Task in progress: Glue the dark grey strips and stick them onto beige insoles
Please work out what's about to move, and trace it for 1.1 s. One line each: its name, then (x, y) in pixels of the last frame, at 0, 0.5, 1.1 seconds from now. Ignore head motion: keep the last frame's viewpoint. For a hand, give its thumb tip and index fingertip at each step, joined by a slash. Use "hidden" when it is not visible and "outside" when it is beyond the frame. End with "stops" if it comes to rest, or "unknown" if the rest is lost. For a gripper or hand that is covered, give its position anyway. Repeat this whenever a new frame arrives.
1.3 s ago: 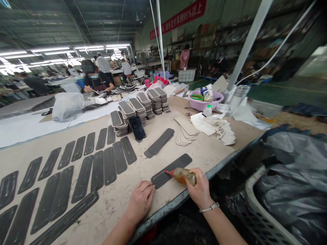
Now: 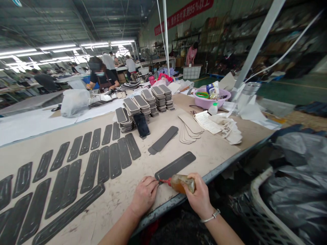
glue bottle with red nozzle: (180, 183) (206, 170) (192, 174)
right hand: (185, 181)/(188, 179) (210, 169)/(215, 168) (196, 174)/(198, 172)

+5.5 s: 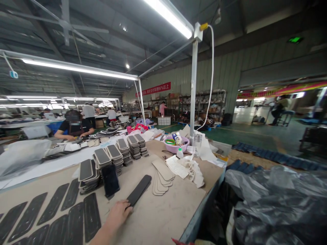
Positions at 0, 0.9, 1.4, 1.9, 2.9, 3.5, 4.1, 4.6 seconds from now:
glue bottle with red nozzle: hidden hidden outside outside outside outside (191, 231) (187, 228)
dark grey strip: (139, 191) (146, 216) (153, 239) stops

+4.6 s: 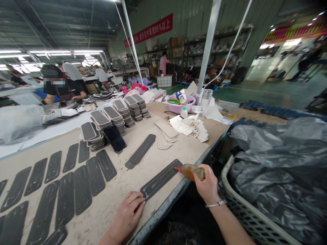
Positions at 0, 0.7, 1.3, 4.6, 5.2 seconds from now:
glue bottle with red nozzle: (192, 172) (196, 166) (202, 172) hidden (209, 193)
dark grey strip: (161, 179) (161, 179) (161, 179) outside outside
dark grey strip: hidden hidden hidden (138, 152) (143, 148)
left hand: (142, 203)/(146, 201) (143, 202)/(146, 199) (143, 202)/(146, 199) (102, 198)/(103, 197) (138, 160)/(137, 162)
right hand: (193, 170)/(197, 170) (198, 164)/(202, 164) (204, 169)/(209, 169) unknown

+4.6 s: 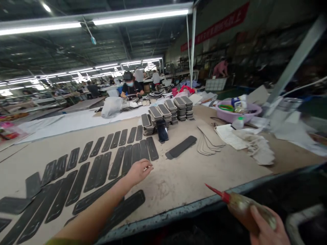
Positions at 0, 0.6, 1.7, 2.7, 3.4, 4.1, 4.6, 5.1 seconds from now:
glue bottle with red nozzle: hidden (258, 222) (208, 192) (245, 185) (209, 197) (253, 194) (225, 190) (255, 186)
dark grey strip: (182, 146) (186, 144) (204, 177) stops
left hand: (151, 168)/(151, 168) (178, 154)/(176, 155) (181, 192)/(186, 191) stops

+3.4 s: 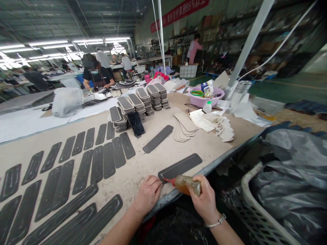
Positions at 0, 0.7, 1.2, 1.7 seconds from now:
glue bottle with red nozzle: (185, 184) (220, 170) (199, 173) (221, 163)
right hand: (189, 184)/(192, 182) (223, 170)/(229, 170) (202, 172)/(206, 172) (224, 161)/(231, 161)

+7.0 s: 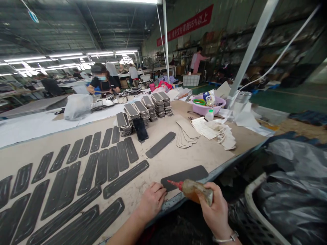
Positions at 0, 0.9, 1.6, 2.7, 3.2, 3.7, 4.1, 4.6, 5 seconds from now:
glue bottle with red nozzle: (195, 191) (211, 177) (198, 185) (221, 179) (199, 185) (225, 173) (221, 171) (218, 171) (224, 175)
right hand: (200, 191)/(204, 188) (214, 176)/(219, 177) (201, 184)/(206, 183) (225, 179)/(231, 179) (202, 184)/(205, 183) (229, 171)/(235, 172) (226, 169)/(230, 170) (222, 168)/(227, 169) (227, 172)/(233, 173)

